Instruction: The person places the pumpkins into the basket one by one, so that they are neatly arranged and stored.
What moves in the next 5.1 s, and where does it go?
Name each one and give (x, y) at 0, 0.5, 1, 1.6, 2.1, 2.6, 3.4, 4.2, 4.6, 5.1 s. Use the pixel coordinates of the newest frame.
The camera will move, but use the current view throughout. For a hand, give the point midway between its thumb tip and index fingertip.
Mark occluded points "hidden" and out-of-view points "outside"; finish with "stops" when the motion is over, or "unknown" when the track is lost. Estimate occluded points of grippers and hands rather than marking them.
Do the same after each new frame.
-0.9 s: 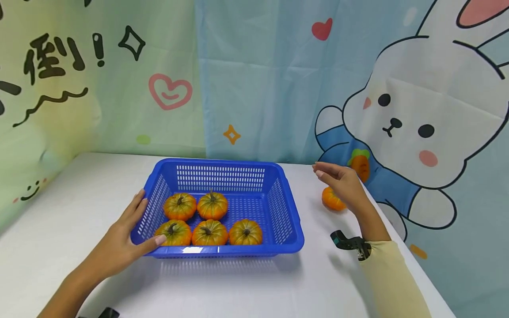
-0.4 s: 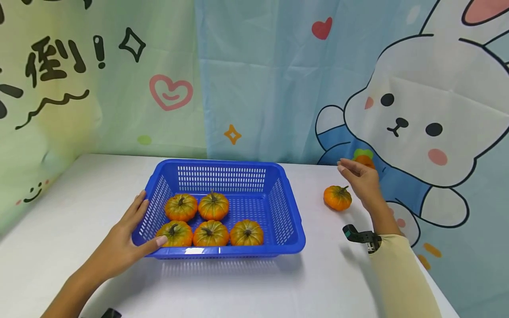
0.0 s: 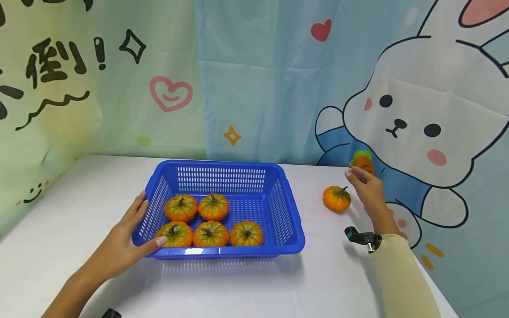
small orange pumpkin: (336, 199) (336, 199) (334, 199) (331, 187) (321, 184) (306, 169) (287, 168) (267, 178) (261, 179) (246, 192)
right hand: (352, 169) (345, 182) (342, 187) (341, 178) (329, 173) (313, 159) (292, 158) (273, 168) (266, 170) (251, 184)

